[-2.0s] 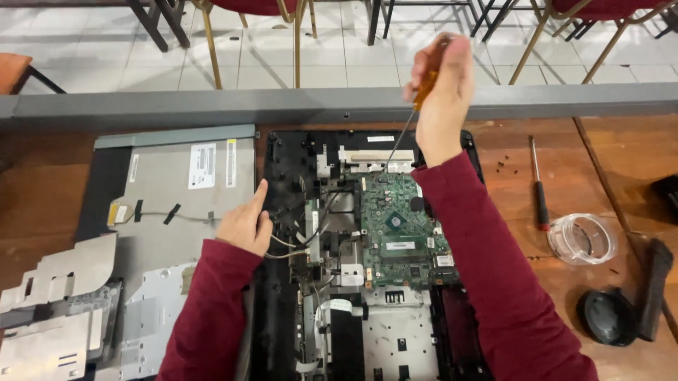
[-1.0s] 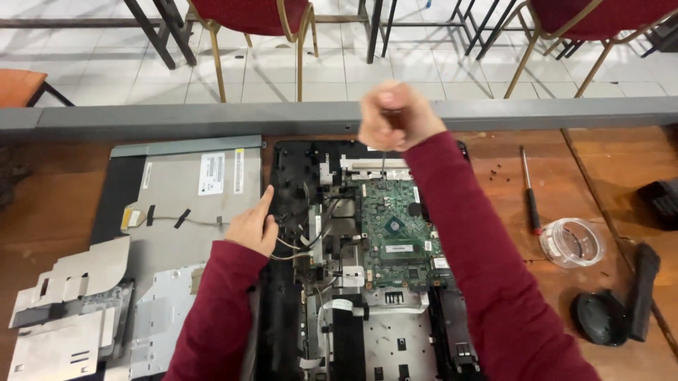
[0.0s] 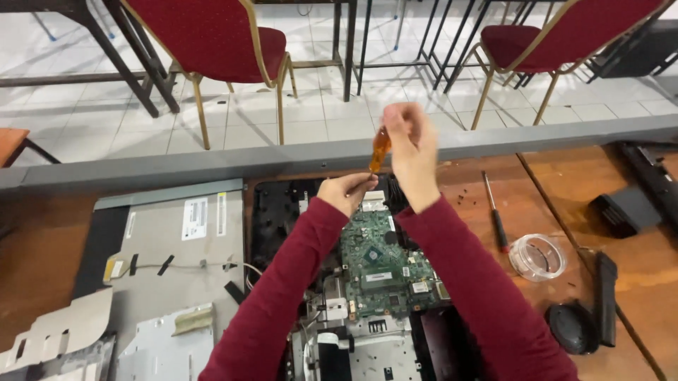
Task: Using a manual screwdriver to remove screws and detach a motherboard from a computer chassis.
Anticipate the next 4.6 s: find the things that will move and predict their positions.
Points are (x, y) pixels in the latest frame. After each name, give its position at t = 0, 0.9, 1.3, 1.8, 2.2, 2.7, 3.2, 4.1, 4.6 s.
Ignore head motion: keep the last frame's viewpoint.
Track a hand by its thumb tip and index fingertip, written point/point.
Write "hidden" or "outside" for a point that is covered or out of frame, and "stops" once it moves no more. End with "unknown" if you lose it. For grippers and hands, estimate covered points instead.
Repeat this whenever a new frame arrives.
orange-handled screwdriver: (377, 159) (367, 157) (377, 153) (380, 142) (368, 149) (354, 167) (369, 149) (376, 149) (383, 153)
left hand: (374, 183)/(376, 175) (367, 189)/(372, 183) (373, 187)/(372, 178) (368, 188)/(371, 180) (369, 184)/(366, 179) (367, 201)/(373, 196) (368, 192)/(370, 185) (367, 194)/(369, 188) (370, 197)/(364, 195)
right hand: (387, 109)/(381, 123) (361, 138)/(360, 137) (377, 118)/(374, 116) (382, 106)/(372, 135) (373, 108)/(358, 115) (353, 130)/(348, 175) (366, 99)/(359, 115) (366, 137)/(378, 118) (375, 120)/(380, 111)

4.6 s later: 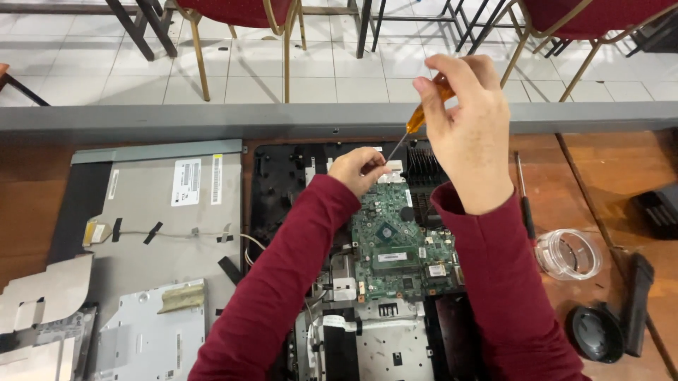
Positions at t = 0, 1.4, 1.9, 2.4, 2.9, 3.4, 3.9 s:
orange-handled screwdriver: (415, 122) (363, 118) (397, 125) (369, 134) (392, 129) (522, 136) outside
left hand: (389, 171)/(382, 169) (385, 165)/(363, 171) (394, 173)/(376, 172) (371, 161)/(372, 151) (373, 175)/(367, 168) (387, 186)/(383, 182) (381, 175)/(377, 174)
right hand: (420, 79)/(428, 67) (359, 120)/(371, 101) (364, 112)/(394, 64) (345, 139)/(360, 107) (363, 121)/(376, 112) (527, 87)/(538, 78) outside

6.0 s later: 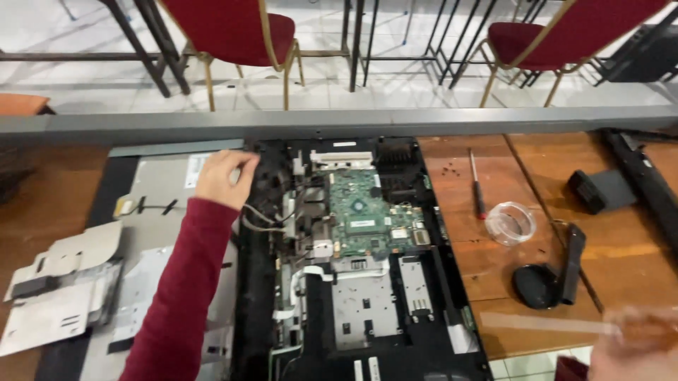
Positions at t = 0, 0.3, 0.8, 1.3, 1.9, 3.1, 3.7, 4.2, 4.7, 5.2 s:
orange-handled screwdriver: hidden (479, 215) (422, 191) (440, 182) (471, 183) (443, 183) (369, 135) (375, 141) (362, 120) (347, 111)
left hand: (262, 161)/(261, 158) (253, 192)/(257, 190) (269, 206)/(268, 199) (267, 207)/(267, 203) (265, 209)/(266, 205) (265, 210)/(266, 207) (267, 207)/(268, 204) (267, 206)/(268, 203) (268, 209)/(269, 205) (266, 208)/(267, 199)

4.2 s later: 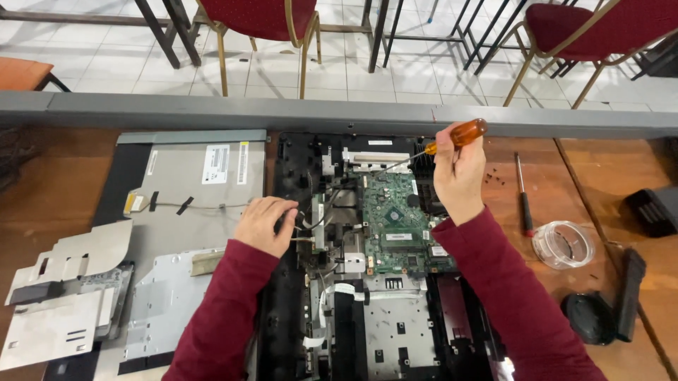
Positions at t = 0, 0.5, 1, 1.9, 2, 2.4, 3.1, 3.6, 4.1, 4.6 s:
orange-handled screwdriver: (430, 149) (417, 123) (402, 112) (417, 101) (415, 106) (401, 97) (397, 106) (375, 106) (390, 109) (395, 107)
left hand: (294, 212)/(295, 208) (294, 215)/(295, 209) (293, 214)/(294, 204) (293, 211)/(292, 196) stops
right hand: (446, 133)/(444, 136) (412, 109)/(422, 107) (408, 98)/(407, 68) (466, 47)/(448, 48) (447, 48)/(445, 55) (434, 43)/(411, 56) (416, 50)/(415, 60) (364, 58)/(373, 57) (420, 56)/(399, 74) (422, 56)/(395, 67)

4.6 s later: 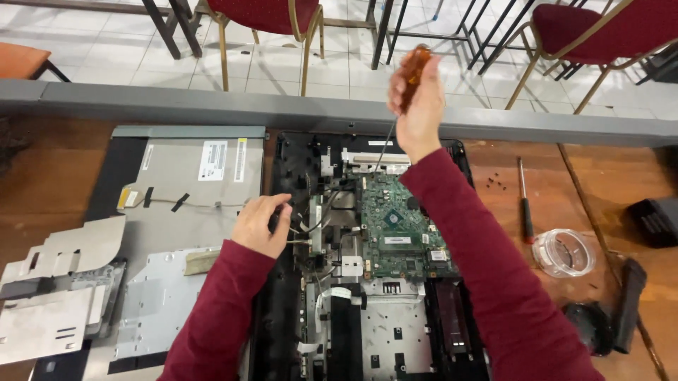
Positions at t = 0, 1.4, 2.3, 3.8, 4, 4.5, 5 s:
orange-handled screwdriver: (400, 108) (412, 111) (440, 132) (447, 133) (445, 126) (446, 127) (439, 126)
right hand: (431, 55)/(402, 66) (447, 72)/(432, 64) (483, 93)/(480, 90) (466, 105)/(496, 88) (488, 103)/(487, 78) (482, 101)/(497, 81) (471, 105)/(493, 74)

